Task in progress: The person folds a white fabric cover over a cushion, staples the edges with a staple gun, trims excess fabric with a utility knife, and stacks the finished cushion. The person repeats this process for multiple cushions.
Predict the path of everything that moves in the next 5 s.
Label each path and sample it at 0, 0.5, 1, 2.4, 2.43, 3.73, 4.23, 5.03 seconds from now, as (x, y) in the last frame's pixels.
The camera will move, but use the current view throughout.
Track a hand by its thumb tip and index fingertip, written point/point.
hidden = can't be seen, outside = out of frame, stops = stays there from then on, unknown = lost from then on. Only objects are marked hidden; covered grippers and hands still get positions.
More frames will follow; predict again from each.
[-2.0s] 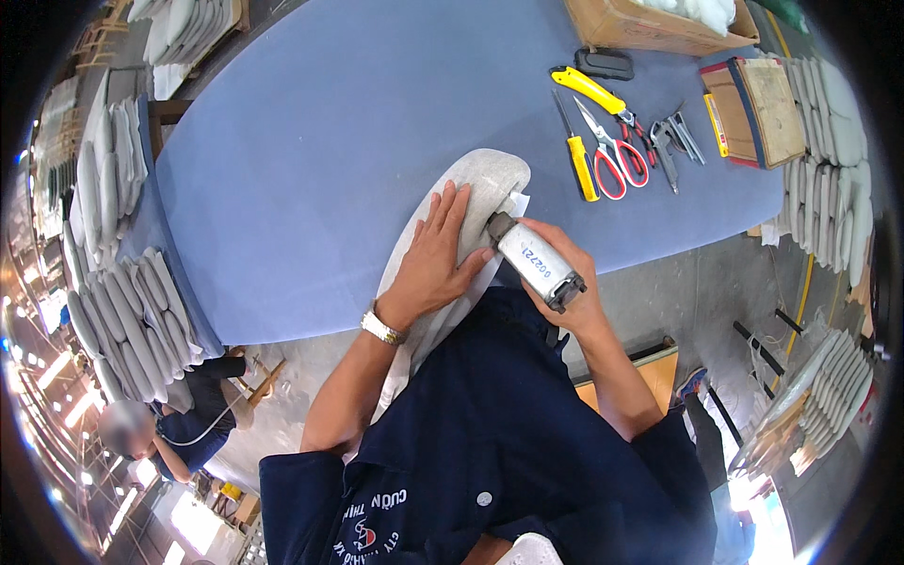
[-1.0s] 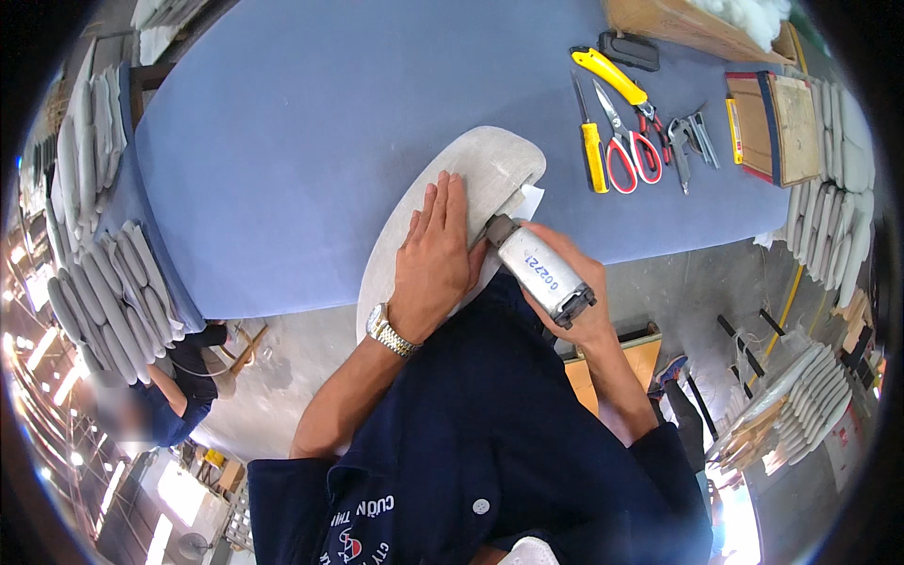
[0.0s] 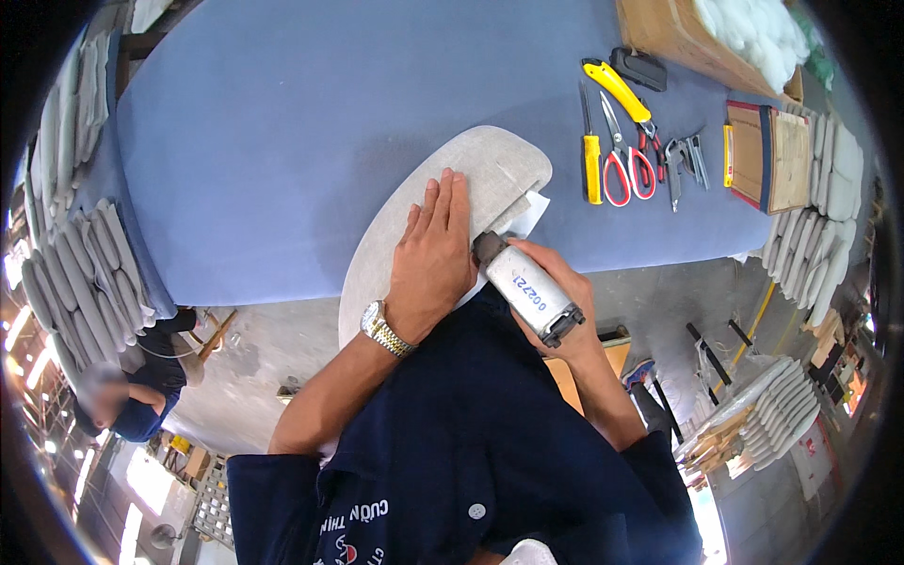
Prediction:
gray fabric-covered cushion: (427, 244) (429, 252) (430, 247) (427, 258) (426, 257) (472, 225) (465, 218) (459, 220)
silver pneumatic staple gun: (530, 288) (526, 273) (525, 280) (513, 315) (512, 316) (549, 262) (542, 283) (535, 285)
left hand: (462, 242)/(458, 173) (435, 216)/(430, 172) (460, 253)/(427, 191) (451, 266)/(436, 207) (452, 266)/(437, 208) (483, 241)/(459, 171) (477, 249)/(447, 186) (472, 244)/(452, 181)
right hand: (510, 298)/(515, 240) (510, 279)/(512, 233) (506, 289)/(514, 240) (496, 321)/(499, 272) (497, 321)/(499, 272) (529, 268)/(537, 221) (527, 292)/(531, 236) (518, 294)/(524, 243)

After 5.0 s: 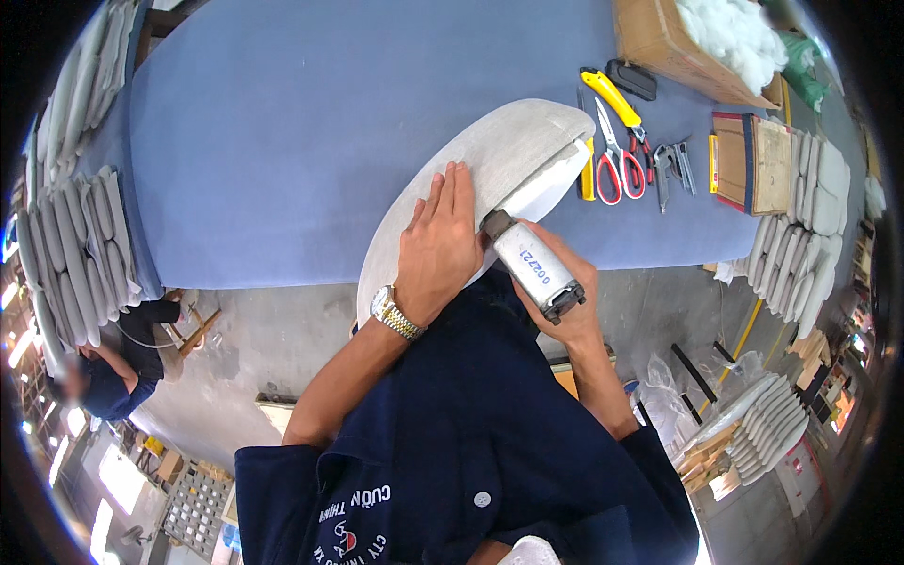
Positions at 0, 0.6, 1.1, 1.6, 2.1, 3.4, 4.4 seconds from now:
silver pneumatic staple gun: (534, 266) (534, 265) (529, 265) (519, 281) (518, 287) (509, 261) (508, 284)
left hand: (473, 228)/(460, 164) (491, 233)/(489, 161) (476, 249)/(455, 181) (453, 251)/(434, 185) (457, 251)/(438, 185) (432, 235)/(424, 184) (444, 261)/(411, 200)
right hand: (517, 275)/(525, 224) (516, 273)/(520, 229) (508, 275)/(518, 227) (504, 287)/(509, 238) (500, 302)/(506, 244) (491, 271)/(489, 226) (494, 292)/(487, 248)

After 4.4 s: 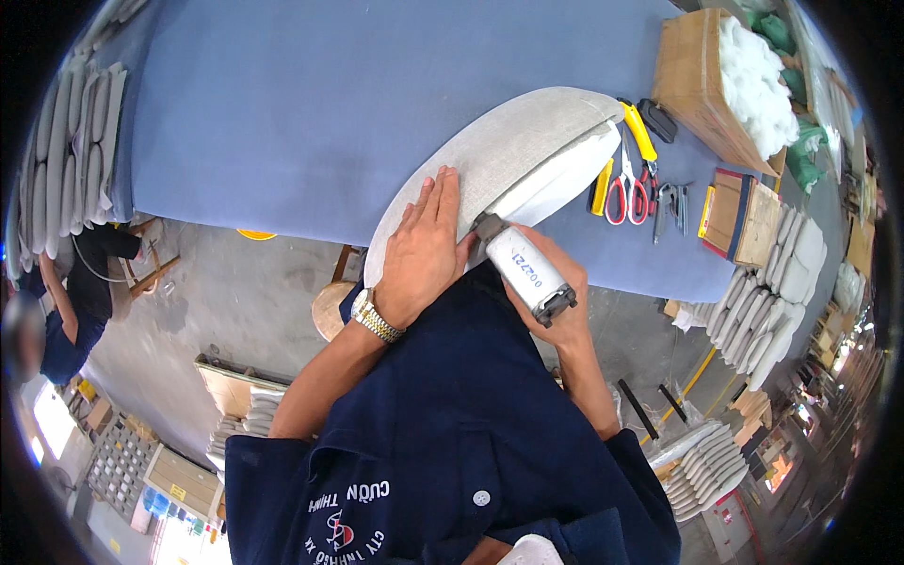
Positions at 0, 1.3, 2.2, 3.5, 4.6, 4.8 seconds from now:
gray fabric-covered cushion: (490, 177) (478, 191) (491, 182) (459, 171) stops
silver pneumatic staple gun: (525, 268) (517, 269) (504, 284) (454, 243) (441, 272) (434, 283)
left hand: (458, 236)/(447, 167) (441, 208)/(440, 162) (449, 257)/(431, 188) (363, 208)/(380, 143) (399, 238)/(400, 162) (396, 240)/(401, 163)
right hand: (508, 274)/(514, 230) (496, 276)/(501, 226) (485, 293)/(490, 244) (429, 255)/(447, 212) (421, 284)/(437, 233) (414, 288)/(428, 239)

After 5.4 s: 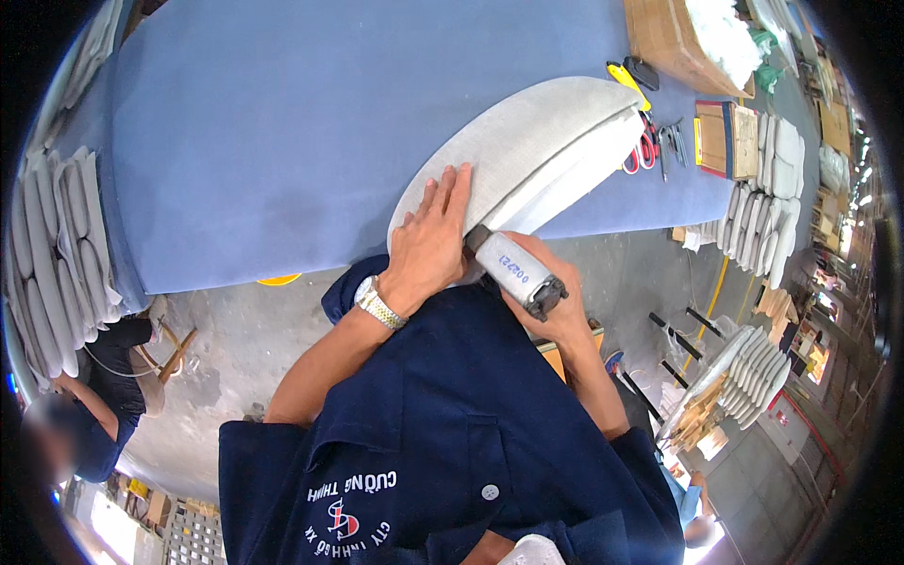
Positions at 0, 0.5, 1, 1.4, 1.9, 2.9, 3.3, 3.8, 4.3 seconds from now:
gray fabric-covered cushion: (523, 161) (527, 157) (527, 157) (527, 160) (517, 156) (507, 167) (515, 159) (518, 165) (516, 187)
silver pneumatic staple gun: (517, 271) (510, 272) (508, 278) (499, 291) (484, 265) (492, 287) (473, 284) (585, 207) (586, 199)
left hand: (459, 249)/(461, 164) (453, 252)/(437, 176) (451, 257)/(435, 185) (445, 260)/(434, 185) (436, 251)/(415, 182) (433, 258)/(413, 193) (425, 257)/(406, 196) (443, 240)/(400, 194) (475, 270)/(402, 243)
right hand: (504, 285)/(504, 237) (494, 283)/(502, 234) (493, 290)/(497, 240) (488, 298)/(490, 251) (472, 275)/(475, 228) (476, 294)/(480, 250) (466, 300)/(462, 249) (579, 223)/(589, 185) (629, 95)/(605, 94)

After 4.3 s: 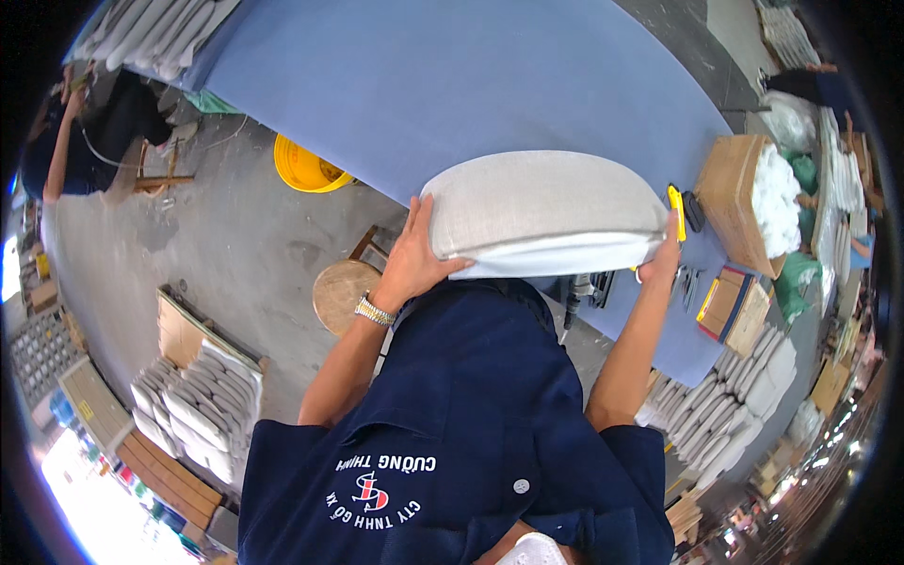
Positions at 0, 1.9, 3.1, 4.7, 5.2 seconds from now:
gray fabric-covered cushion: (545, 212) (643, 153) (506, 87) (585, 134) (584, 126)
yellow utility knife: (677, 210) (677, 210) (677, 210) (706, 181) (667, 93)
right hand: (673, 212)/(654, 206) (650, 227)/(653, 224) (601, 23)/(570, 32) (717, 148)/(711, 141) (659, 50)/(647, 41)

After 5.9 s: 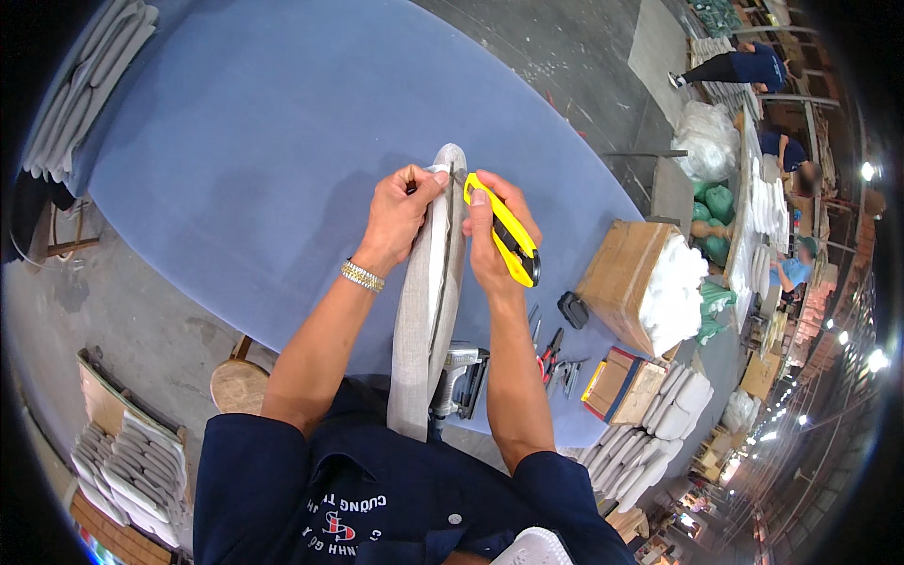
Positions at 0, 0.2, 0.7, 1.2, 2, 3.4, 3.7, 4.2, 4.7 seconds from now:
gray fabric-covered cushion: (431, 290) (432, 288) (431, 293) (431, 293) (435, 303) (437, 292) (436, 294) (439, 301) (454, 330)
yellow utility knife: (501, 230) (498, 231) (487, 245) (483, 274) (481, 328) (496, 285) (493, 285) (487, 327) (468, 415)
left hand: (446, 176)/(436, 193) (448, 174)/(439, 193) (453, 174)/(442, 191) (445, 174)/(432, 189) (449, 138)/(429, 150) (450, 187)/(442, 195) (451, 186)/(442, 195) (449, 192)/(440, 201) (475, 205)/(466, 208)
right hand: (478, 195)/(480, 180) (475, 196)/(479, 180) (470, 206)/(477, 188) (469, 235)/(473, 217) (459, 282)/(467, 264) (471, 241)/(478, 223) (469, 242)/(474, 227) (463, 283)/(468, 266) (448, 378)/(454, 360)

